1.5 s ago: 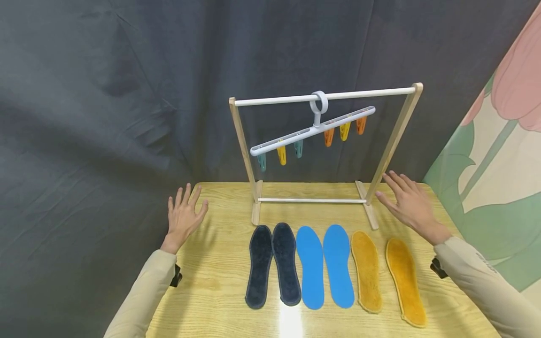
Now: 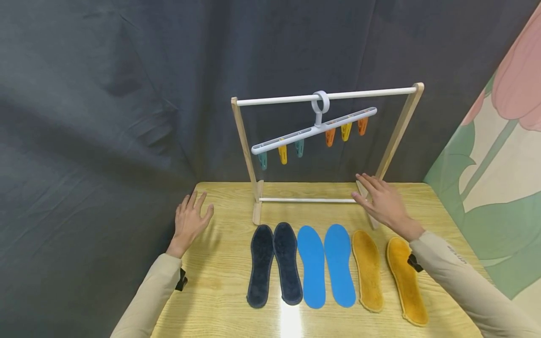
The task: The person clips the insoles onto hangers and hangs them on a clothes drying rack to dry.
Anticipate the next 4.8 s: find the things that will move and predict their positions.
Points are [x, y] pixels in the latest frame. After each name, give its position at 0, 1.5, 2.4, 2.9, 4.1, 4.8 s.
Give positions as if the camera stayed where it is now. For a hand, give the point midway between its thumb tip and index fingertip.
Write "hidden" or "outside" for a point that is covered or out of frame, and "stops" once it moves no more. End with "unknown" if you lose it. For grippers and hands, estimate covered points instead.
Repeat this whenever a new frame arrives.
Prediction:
left hand: [215, 199] [229, 189] [237, 183] [240, 181] [255, 172] [258, 166]
right hand: [361, 187] [329, 207] [316, 220] [308, 228] [289, 241] [277, 251]

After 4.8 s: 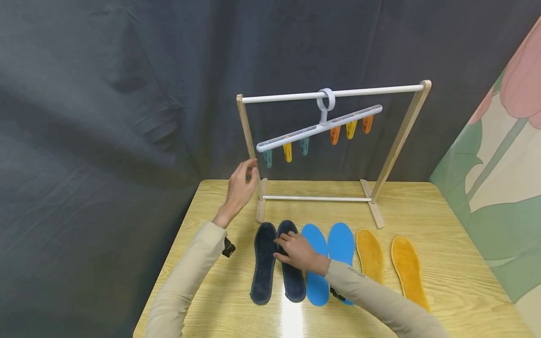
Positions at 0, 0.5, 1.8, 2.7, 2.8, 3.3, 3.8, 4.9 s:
left hand: [262, 164] [265, 162] [273, 160] [272, 155] [271, 155] [270, 155] [271, 155] [277, 148]
right hand: [280, 249] [276, 255] [269, 261] [269, 249] [268, 247] [263, 245] [269, 242] [269, 240]

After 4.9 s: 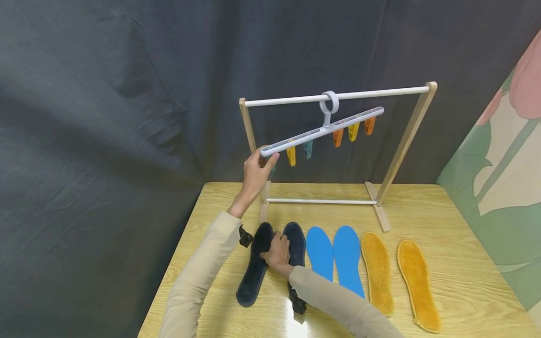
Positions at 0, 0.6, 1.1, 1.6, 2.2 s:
dark navy plush insole: [257, 263] [262, 256] [265, 252] [272, 240] [277, 230]
right hand: [273, 243] [274, 238] [281, 232] [282, 219] [286, 210]

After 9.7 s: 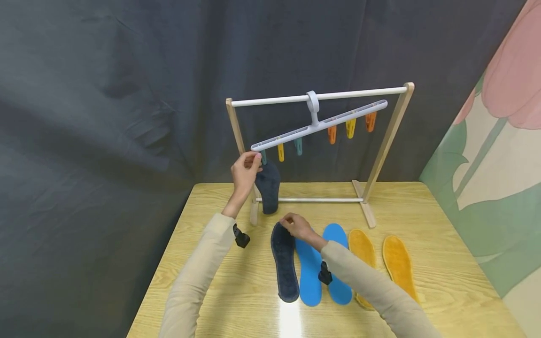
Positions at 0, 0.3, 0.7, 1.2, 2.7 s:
left hand: [265, 155] [268, 155] [272, 155] [277, 154] [286, 143]
right hand: [288, 222] [290, 225] [291, 228] [289, 231] [292, 235]

